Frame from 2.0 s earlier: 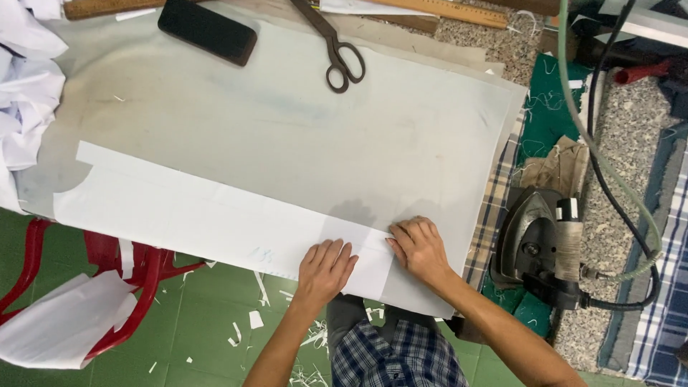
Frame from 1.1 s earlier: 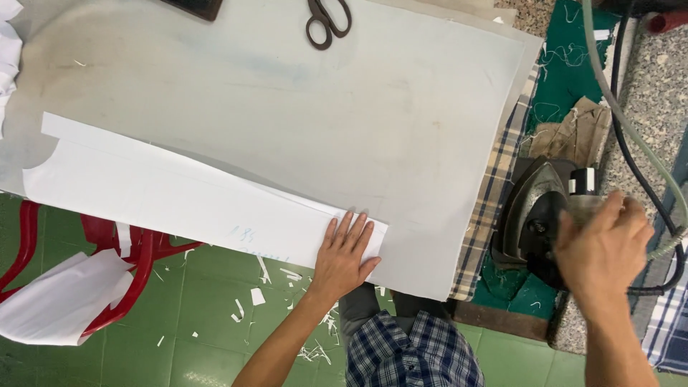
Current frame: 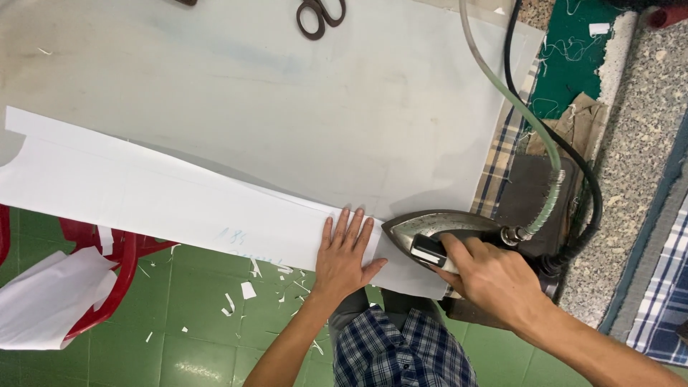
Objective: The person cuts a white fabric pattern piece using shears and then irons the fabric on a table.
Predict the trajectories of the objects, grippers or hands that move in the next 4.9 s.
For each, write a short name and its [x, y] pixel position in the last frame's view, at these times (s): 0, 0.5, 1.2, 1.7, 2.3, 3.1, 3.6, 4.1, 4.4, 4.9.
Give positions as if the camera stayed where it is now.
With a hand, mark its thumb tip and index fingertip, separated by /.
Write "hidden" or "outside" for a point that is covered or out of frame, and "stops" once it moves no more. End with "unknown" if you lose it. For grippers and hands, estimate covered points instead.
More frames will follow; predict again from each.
steam iron: [443, 241] [437, 239] [434, 232] [430, 230] [393, 213] [381, 209] [367, 206] [320, 195] stops
left hand: [389, 259]/[372, 217] [389, 257]/[372, 217] [356, 241]/[338, 206] [333, 237]/[314, 199] [331, 233]/[314, 197] [272, 216]/[253, 179] [269, 212]/[252, 179] [252, 208]/[233, 174] [217, 201]/[199, 167] [212, 195]/[196, 164]
right hand: [437, 269]/[448, 236] [427, 265]/[438, 234] [431, 258]/[429, 228] [428, 255]/[427, 227] [389, 242]/[386, 212] [370, 236]/[375, 201] [356, 232]/[362, 197] [305, 216]/[303, 186] [357, 250]/[335, 215] [322, 228]/[312, 188]

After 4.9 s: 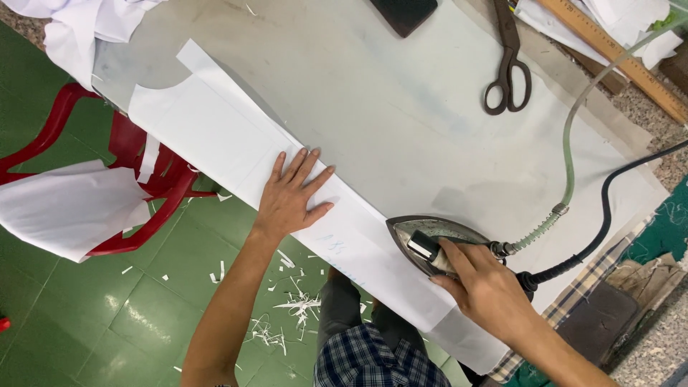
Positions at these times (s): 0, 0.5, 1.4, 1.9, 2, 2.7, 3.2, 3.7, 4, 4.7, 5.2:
steam iron: [446, 249] [404, 215] [395, 206] [381, 196] [369, 185] [345, 167] [351, 169] [313, 136] [304, 127] stops
left hand: [334, 200]/[333, 167] [335, 201]/[335, 167] [292, 165]/[293, 131] [291, 163]/[292, 130] [291, 163]/[292, 129] [247, 129]/[246, 95] [248, 123]/[247, 92] [251, 127]/[251, 94] [244, 129]/[232, 112] [241, 113]/[231, 108] [191, 64]/[190, 57]
right hand: [437, 280]/[441, 241] [377, 223]/[393, 198] [368, 224]/[385, 193] [363, 207]/[376, 186] [350, 194]/[363, 175] [380, 213]/[358, 188] [329, 182]/[347, 156] [301, 145]/[306, 120] [285, 138]/[298, 115] [276, 139]/[299, 117] [274, 138]/[299, 117]

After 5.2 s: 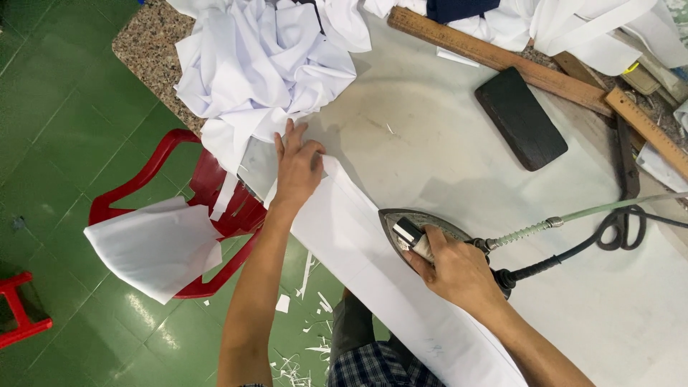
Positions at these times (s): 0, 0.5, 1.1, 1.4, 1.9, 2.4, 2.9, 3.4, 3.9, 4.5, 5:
steam iron: [432, 245] [432, 244] [432, 244] [431, 243] [414, 222] [412, 221] [405, 215] [377, 186] [363, 180] [362, 175] [368, 179]
black rectangular pressing block: [521, 118] [521, 118] [521, 118] [521, 118] [521, 118] [521, 118] [521, 118] [521, 118] [521, 118] [514, 119] [525, 179]
left hand: [319, 158]/[320, 154] [371, 220]/[378, 194] [349, 204]/[356, 177] [349, 203]/[356, 176] [343, 199]/[346, 170] [342, 200]/[344, 169] [342, 200]/[344, 168] [337, 187]/[329, 155] [403, 216]/[356, 196] [532, 194]/[524, 151] [546, 238]/[545, 187]
right hand: [409, 256]/[427, 233] [414, 255]/[423, 227] [410, 255]/[422, 226] [414, 251]/[426, 227] [394, 230]/[408, 212] [385, 231]/[404, 211] [379, 222]/[400, 203] [352, 184]/[377, 174] [335, 173]/[361, 164] [333, 170]/[350, 162] [334, 170]/[358, 160]

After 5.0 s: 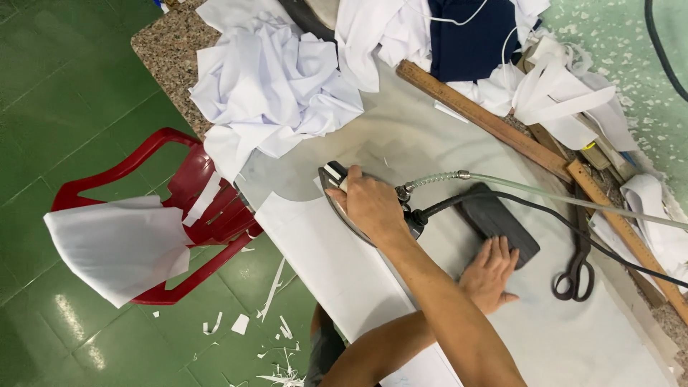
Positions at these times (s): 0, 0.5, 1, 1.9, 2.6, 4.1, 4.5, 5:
steam iron: [362, 204] [358, 200] [354, 192] [469, 311] outside outside outside outside
black rectangular pressing block: [498, 225] [494, 262] [401, 285] [344, 185] [453, 366] outside [448, 221] [438, 128]
left hand: [511, 281]/[514, 234] [488, 282]/[515, 259] [403, 302]/[432, 290] [332, 200]/[356, 175] [420, 353]/[454, 340] outside [411, 220]/[439, 194] [358, 215]/[373, 190]
right hand: [332, 191]/[356, 185] [330, 185]/[352, 181] [324, 179]/[346, 174] [426, 291]/[444, 283] outside outside outside [415, 366]/[437, 369]

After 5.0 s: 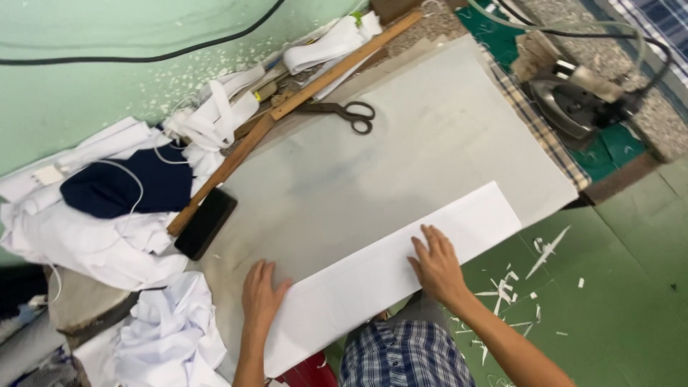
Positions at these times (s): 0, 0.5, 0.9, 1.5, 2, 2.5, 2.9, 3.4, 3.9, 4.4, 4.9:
white fabric pattern piece: [365, 282] [389, 261] [441, 255] [375, 240] [358, 224] [324, 158] [347, 162] [365, 207] [370, 218] stops
left hand: [288, 281]/[271, 263] [326, 309]/[326, 312] [384, 274]/[427, 271] [297, 252]/[289, 252] [305, 304]/[298, 317] [164, 230]/[169, 222] [200, 290]/[206, 266] [278, 315]/[279, 300] [286, 325]/[286, 313] [287, 339]/[291, 327] [373, 249]/[352, 232]
right hand: [408, 257]/[414, 238] [323, 298]/[320, 315] [402, 311]/[400, 310] [408, 161]/[397, 164] [346, 153]/[344, 152] [439, 15]/[436, 23] [519, 89]/[505, 93] [501, 186]/[484, 183] [507, 201]/[492, 196] [517, 206]/[505, 202] [452, 206]/[446, 198]

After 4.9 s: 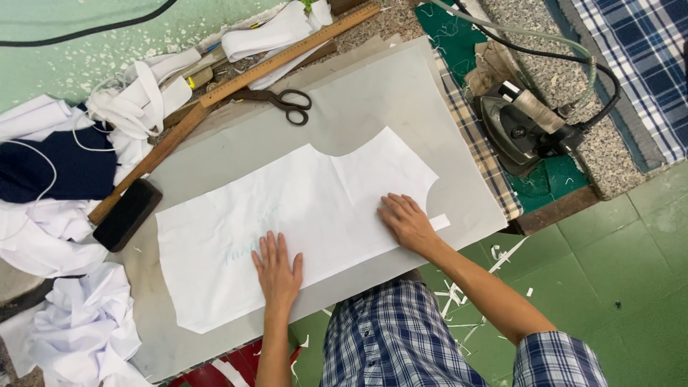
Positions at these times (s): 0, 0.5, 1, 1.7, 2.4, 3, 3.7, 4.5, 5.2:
steam iron: [518, 127] [518, 127] [510, 126] [306, 229] [155, 228] [283, 186] [401, 160] [407, 156] [385, 160]
black rectangular pressing block: [128, 215] [128, 215] [128, 215] [128, 215] [128, 215] [128, 215] [128, 215] [135, 217] [227, 252]
left hand: [299, 255]/[280, 235] [337, 239]/[317, 218] [434, 220]/[420, 194] [201, 279]/[177, 276] [203, 277]/[169, 279] [213, 222]/[188, 206] [203, 226]/[178, 210] [156, 222]/[116, 209] [249, 244]/[224, 233]
right hand: [384, 219]/[379, 210] [523, 159]/[549, 120] [497, 109]/[509, 96] [300, 235]/[296, 210] [139, 229]/[157, 214] [268, 167]/[291, 169] [390, 134]/[414, 140] [390, 133]/[417, 139] [369, 142]/[394, 131]

